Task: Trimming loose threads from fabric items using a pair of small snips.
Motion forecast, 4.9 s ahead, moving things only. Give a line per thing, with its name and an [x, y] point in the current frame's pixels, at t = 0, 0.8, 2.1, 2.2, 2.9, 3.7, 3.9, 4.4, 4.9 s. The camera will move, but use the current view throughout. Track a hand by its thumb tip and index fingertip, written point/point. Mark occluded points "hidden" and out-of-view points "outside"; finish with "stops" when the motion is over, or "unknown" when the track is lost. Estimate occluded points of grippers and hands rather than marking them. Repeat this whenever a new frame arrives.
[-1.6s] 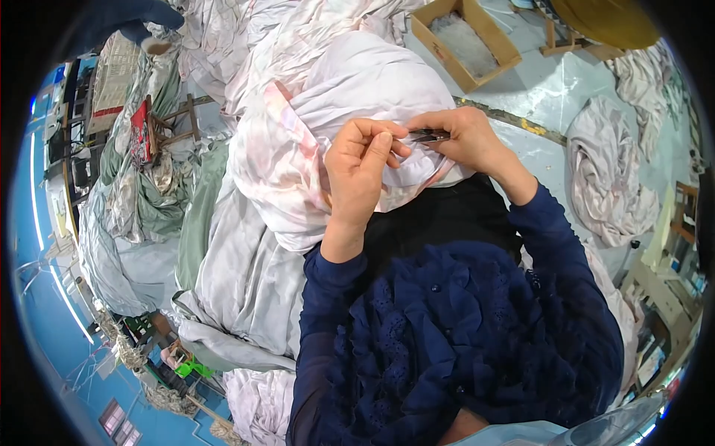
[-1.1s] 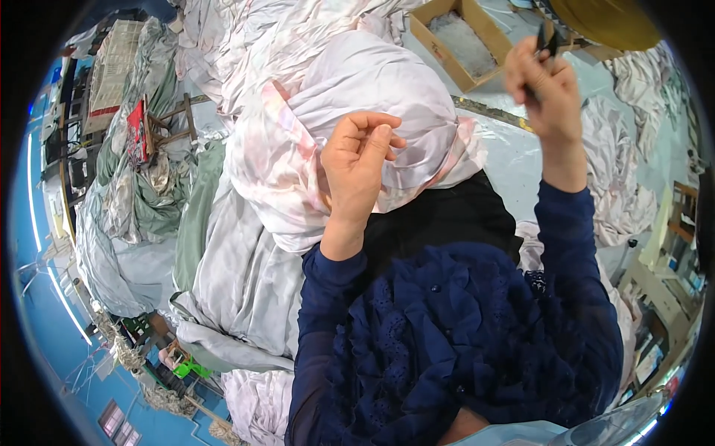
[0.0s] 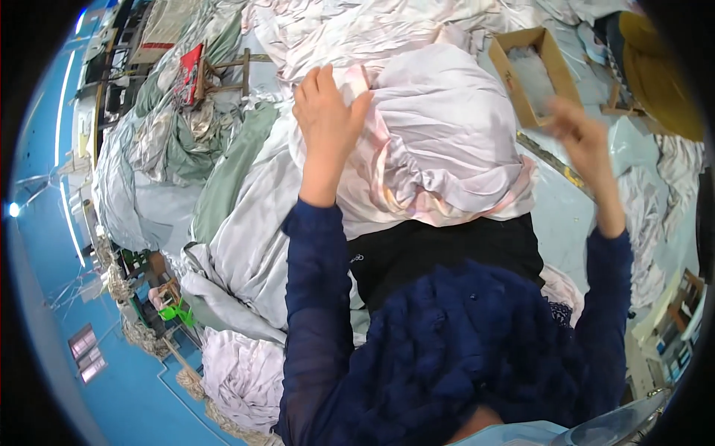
small black thread snips: hidden [536, 184] [564, 164] [566, 164] [516, 223] [637, 209] [659, 185] [654, 163] [649, 163]
pale lilac sheet with pink floral side: [419, 139] [377, 152] [394, 166] [397, 164] [393, 165] [404, 169] [416, 156] [437, 138] [420, 150]
left hand: [366, 96]/[333, 67] [227, 196]/[223, 186] [298, 237]/[295, 229] [299, 236]/[296, 226] [337, 230]/[318, 213] [329, 204]/[321, 188] [335, 202]/[327, 178] [317, 155]/[320, 151] [310, 218]/[305, 203]
right hand: [564, 131]/[549, 104] [526, 183]/[527, 184] [558, 164]/[555, 156] [557, 163]/[554, 154] [504, 224]/[506, 195] [626, 189]/[626, 182] [651, 172]/[652, 161] [643, 156]/[642, 150] [637, 160]/[635, 155]

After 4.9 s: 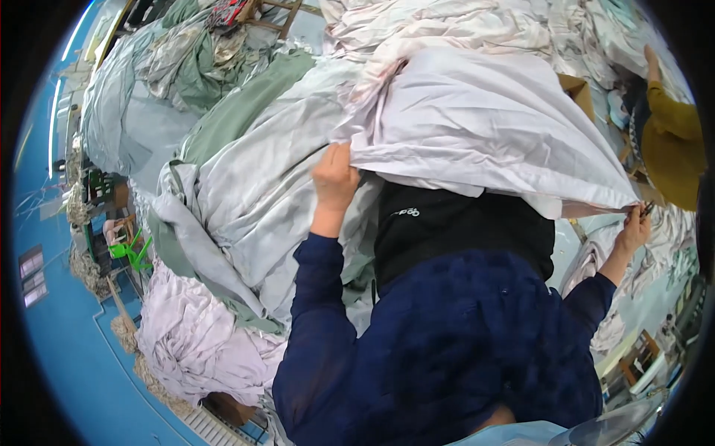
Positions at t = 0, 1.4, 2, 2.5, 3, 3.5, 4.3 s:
small black thread snips: [647, 210] hidden [622, 140] [594, 129] [596, 133] [585, 160] hidden
pale lilac sheet with pink floral side: [480, 132] [497, 123] [485, 113] [491, 113] [490, 105] [480, 109] [502, 110]
left hand: [343, 163]/[347, 144] [313, 133]/[308, 137] [380, 126]/[378, 103] [370, 113]/[373, 113] [364, 104]/[367, 109] [411, 162]/[411, 151] [354, 110]/[357, 90]
right hand: [638, 205]/[637, 201] [641, 156]/[640, 156] [611, 132]/[608, 125] [583, 122]/[574, 117] [580, 123]/[570, 116] [563, 142]/[563, 145] [677, 191]/[675, 186]

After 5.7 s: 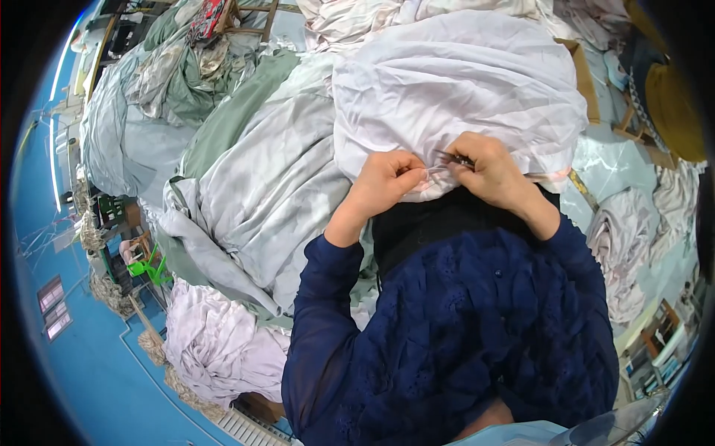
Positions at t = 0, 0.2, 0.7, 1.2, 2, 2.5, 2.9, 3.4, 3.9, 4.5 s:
small black thread snips: [460, 161] [474, 170] [476, 174] [484, 167] [605, 175] [661, 184] [571, 184] [518, 175] [568, 153] [615, 132]
pale lilac sheet with pink floral side: [458, 100] [462, 98] [476, 101] [485, 97] [478, 90] [484, 94] [492, 100] [497, 90] [485, 90] [497, 90]
left hand: [424, 173]/[423, 174] [423, 167]/[425, 170] [443, 168]/[447, 172] [458, 161]/[461, 167] [439, 143]/[444, 150] [418, 144]/[421, 153] [402, 177]/[395, 167] [325, 148]/[321, 146] [369, 174]/[361, 167] [421, 142]/[420, 142]
right hand: [452, 165]/[451, 155] [459, 172]/[458, 166] [462, 181]/[472, 166] [475, 172]/[482, 157] [523, 147]/[526, 150] [647, 166]/[639, 162] [567, 180]/[565, 168] [516, 182]/[519, 158] [590, 155]/[588, 144] [597, 133]/[598, 137]

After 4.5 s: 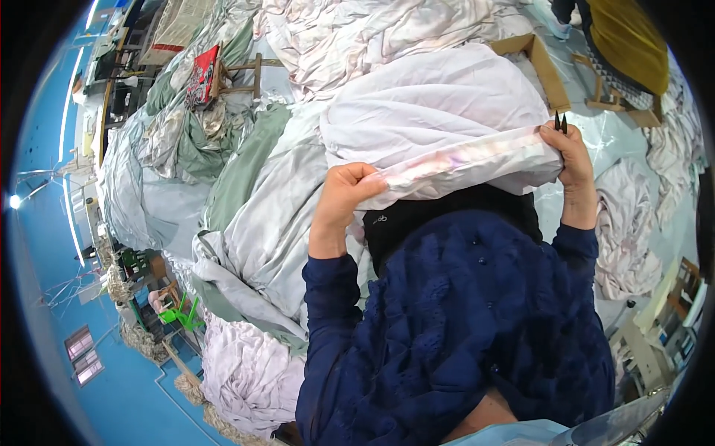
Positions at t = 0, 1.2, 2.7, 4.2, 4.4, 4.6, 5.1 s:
small black thread snips: [561, 125] [554, 116] [594, 54] [427, 165] [427, 165] [428, 167] [435, 163]
pale lilac sheet with pink floral side: [438, 125] [456, 120] [428, 115] [415, 113] stops
left hand: [384, 183]/[384, 182] [369, 152]/[366, 152] [364, 152]/[366, 149] [400, 166]/[400, 168] stops
right hand: [543, 132]/[545, 134] [535, 121]/[534, 125] [584, 55]/[583, 37] [429, 170]/[420, 154] [429, 169]/[422, 154] [431, 170]/[425, 157] [435, 167]/[429, 153]

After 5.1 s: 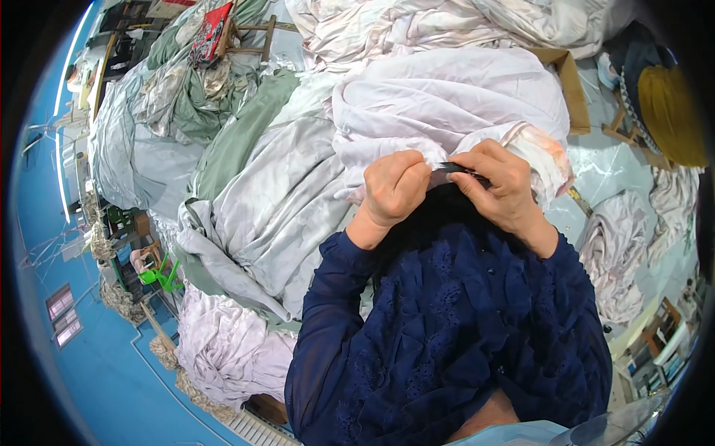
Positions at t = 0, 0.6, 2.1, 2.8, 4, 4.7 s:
small black thread snips: [463, 171] [474, 162] [571, 119] [563, 139] [518, 154] [491, 166]
left hand: [422, 163]/[425, 167] [427, 164]/[429, 167] [382, 186]/[379, 175] [453, 146]/[455, 150] [463, 161]/[467, 153] [460, 163]/[466, 156]
right hand: [461, 175]/[458, 159] [464, 171]/[465, 151] [556, 113]/[555, 111] [548, 132]/[548, 129] [503, 137]/[509, 142] [473, 166]/[471, 149]

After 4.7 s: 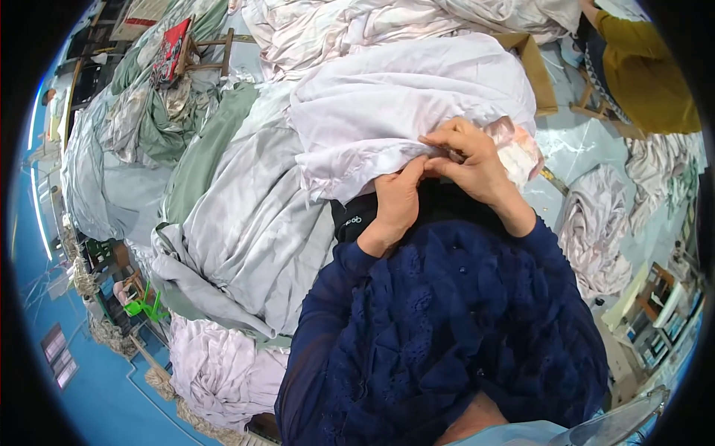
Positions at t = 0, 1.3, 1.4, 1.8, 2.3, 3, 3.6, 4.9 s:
small black thread snips: [456, 155] [472, 133] [471, 141] [464, 141] [472, 158] [447, 165] [429, 170] [431, 169]
left hand: [423, 156]/[428, 149] [417, 158]/[429, 150] [418, 158]/[430, 152] [418, 157]/[429, 150] [428, 165]/[440, 171] [414, 169]/[422, 174] [412, 173]/[420, 179] unknown
right hand: [437, 158]/[432, 140] [453, 140]/[457, 138] [449, 140]/[454, 137] [444, 145]/[450, 146] [449, 165]/[456, 169] [449, 174]/[441, 184] [439, 168]/[428, 188] [440, 168]/[430, 188]

